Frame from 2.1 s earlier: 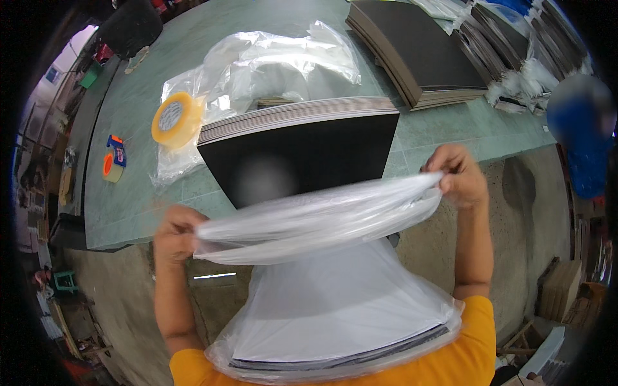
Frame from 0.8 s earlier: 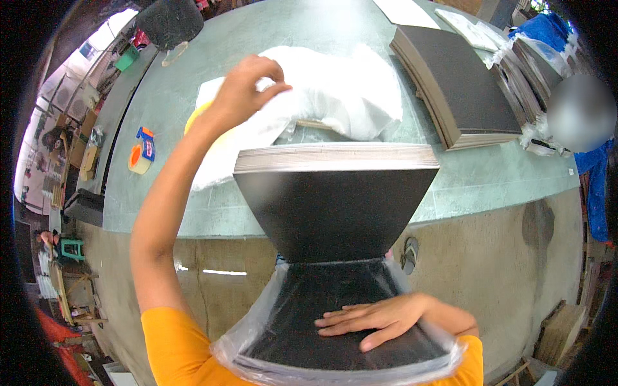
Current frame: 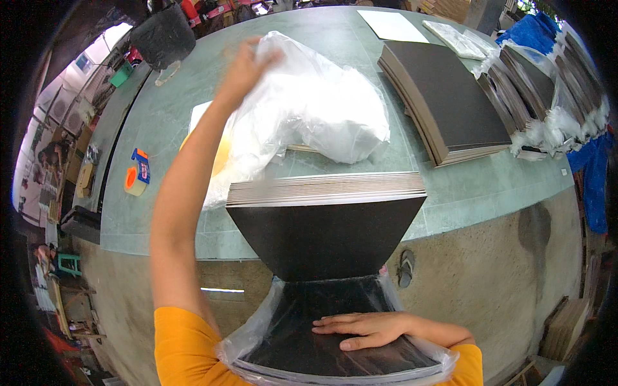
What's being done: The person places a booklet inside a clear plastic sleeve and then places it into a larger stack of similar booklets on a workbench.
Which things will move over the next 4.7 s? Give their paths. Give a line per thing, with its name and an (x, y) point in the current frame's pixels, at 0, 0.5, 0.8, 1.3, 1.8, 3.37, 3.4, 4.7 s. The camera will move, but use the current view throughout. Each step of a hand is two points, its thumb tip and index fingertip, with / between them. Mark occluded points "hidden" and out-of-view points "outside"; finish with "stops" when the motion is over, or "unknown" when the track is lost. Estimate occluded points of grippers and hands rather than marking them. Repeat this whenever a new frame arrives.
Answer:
black and white booklet: (336, 328) (332, 339) (331, 361) stops
clear plastic sleeve: (336, 331) (332, 343) (332, 364) stops
black and white booklet: (328, 236) (328, 236) (328, 236) (328, 236) (328, 236) (328, 236) (328, 236) (314, 270)
clear plastic sleeve: (266, 96) (216, 194) (310, 297) (299, 265) (332, 271) (342, 303) (338, 301) (308, 254)
left hand: (270, 51)/(270, 53) (273, 244)/(271, 228) (288, 279)/(289, 274) (239, 238)/(249, 235) (294, 272)/(287, 276) (331, 311)/(331, 305) (329, 307)/(328, 300) (219, 223)/(218, 185)
right hand: (344, 349)/(317, 330) (346, 310)/(336, 296) (338, 303)/(331, 283) (349, 268)/(345, 269) (415, 250)/(395, 256) (349, 311)/(360, 264) (343, 309)/(346, 268) (432, 221)/(419, 183)

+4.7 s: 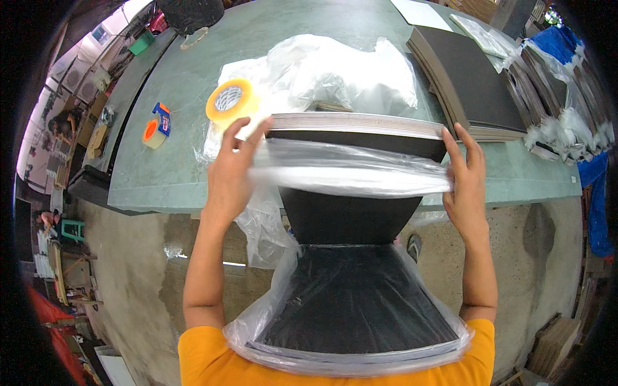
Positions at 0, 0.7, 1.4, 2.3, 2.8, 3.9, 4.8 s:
black and white booklet: (350, 201) (351, 263) (346, 305) (349, 306) (348, 302) (351, 306) (351, 306)
clear plastic sleeve: (352, 172) (351, 248) (346, 311) stops
clear plastic sleeve: (263, 230) (263, 230) (263, 230) (263, 230) (263, 230) (356, 223) (354, 232)
left hand: (250, 160)/(257, 118) (253, 235)/(263, 219) (291, 255)/(295, 247) (329, 258)/(330, 252) (338, 259)/(339, 255) (346, 207)/(334, 210) (337, 198)/(324, 198)
right hand: (455, 179)/(446, 138) (449, 249)/(438, 234) (407, 257)/(405, 255) (403, 240)/(405, 243) (369, 278)/(368, 260) (379, 240)/(378, 210) (389, 210)/(379, 205)

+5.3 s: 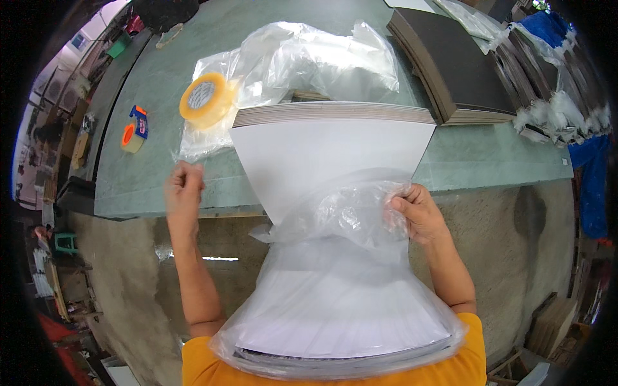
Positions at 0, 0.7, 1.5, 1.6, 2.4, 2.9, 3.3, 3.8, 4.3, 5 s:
black and white booklet: (330, 169) (330, 169) (330, 169) (330, 169) (317, 209) (346, 251) (333, 296) (337, 284) (336, 282) (340, 303)
clear plastic sleeve: (343, 214) (311, 204) (344, 249) (357, 232) (320, 178) (345, 252) (334, 300) (337, 289) (336, 287) (340, 308)
clear plastic sleeve: hidden hidden hidden hidden hidden hidden hidden hidden outside (317, 206)
left hand: (199, 171)/(201, 179) (354, 262)/(352, 244) (273, 315)/(284, 304) (301, 281)/(290, 272) (226, 181)/(232, 152) (280, 247)/(285, 242) (305, 303)/(320, 290) (336, 70)/(344, 38) (193, 30)/(182, 25) (287, 179)/(297, 184)
right hand: (388, 199)/(387, 208) (394, 247)/(388, 219) (378, 249)/(372, 233) (406, 238)/(398, 225) (457, 189)/(453, 166) (388, 232)/(387, 232) (375, 310)/(349, 300) (342, 264)/(334, 253) (343, 261)/(336, 251) (362, 223)/(351, 217)

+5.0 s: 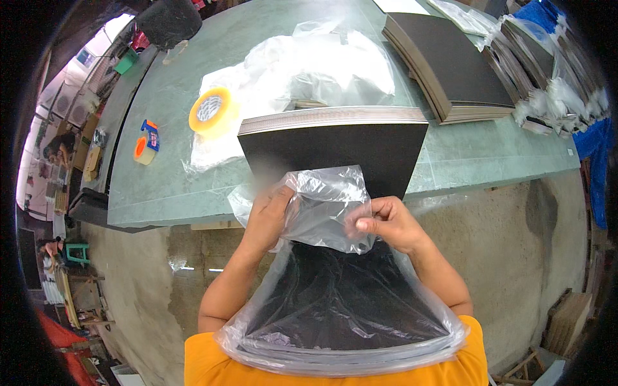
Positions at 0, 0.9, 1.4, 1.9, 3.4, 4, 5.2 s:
black and white booklet: (333, 159) (333, 159) (333, 159) (333, 159) (333, 159) (332, 195) (343, 254)
clear plastic sleeve: (319, 207) (267, 200) (324, 209) (336, 219) (362, 225) (334, 161) (345, 242)
left hand: (289, 184)/(300, 189) (255, 199)/(251, 201) (323, 222)/(319, 219) (335, 240)/(333, 227) (301, 269)/(294, 261) (225, 162)/(232, 126) (237, 253)/(248, 235)
right hand: (361, 223)/(352, 217) (386, 197)/(383, 210) (348, 207)/(348, 218) (375, 213)/(370, 192) (426, 230)/(416, 217) (446, 162)/(425, 121) (431, 224)/(416, 190)

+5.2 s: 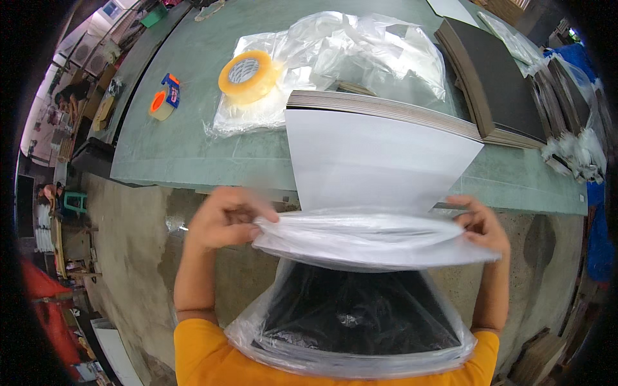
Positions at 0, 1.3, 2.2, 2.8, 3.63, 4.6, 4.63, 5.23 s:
black and white booklet: (367, 253) (349, 280) (353, 275) (352, 276) (369, 304) stops
clear plastic sleeve: (367, 239) (348, 285) (352, 280) (351, 281) (369, 311) stops
clear plastic sleeve: hidden (315, 58) (317, 60) (323, 50) (362, 244) (374, 205) (378, 210) (379, 210)
left hand: (257, 237)/(273, 220) (334, 10)/(331, 4) (348, 21)/(347, 17) (355, 3)/outside (348, 276)/(360, 271) (350, 189)/(344, 149) (368, 202)/(364, 159) (347, 216)/(343, 200)
right hand: (458, 239)/(447, 201) (365, 253)/(364, 242) (367, 249)/(367, 240) (367, 249)/(366, 240) (390, 265)/(376, 236) (412, 201)/(403, 198) (408, 196)/(400, 195) (416, 204)/(417, 215)

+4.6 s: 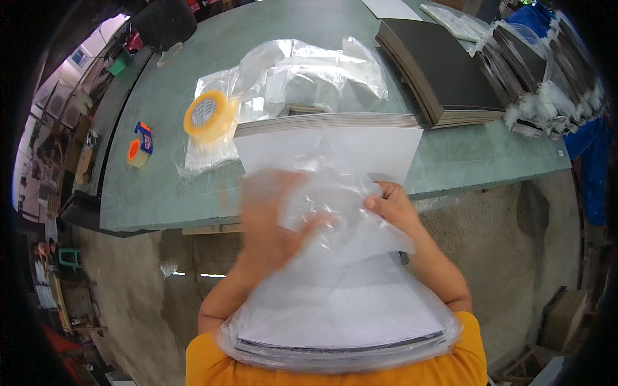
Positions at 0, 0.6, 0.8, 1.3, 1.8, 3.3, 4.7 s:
clear plastic sleeve: (333, 214) (333, 214) (323, 219) (335, 210) (336, 209) (254, 242) (313, 275)
left hand: (319, 209)/(302, 171) (302, 225)/(297, 212) (351, 234)/(341, 228) (362, 232)/(348, 178) (358, 225)/(355, 185) (214, 212)/(213, 211) (274, 296)/(296, 284)
right hand: (363, 196)/(357, 197) (369, 202)/(374, 211) (364, 188)/(370, 215) (365, 211)/(358, 213) (369, 205)/(372, 210) (423, 165)/(419, 165) (378, 298)/(363, 292)

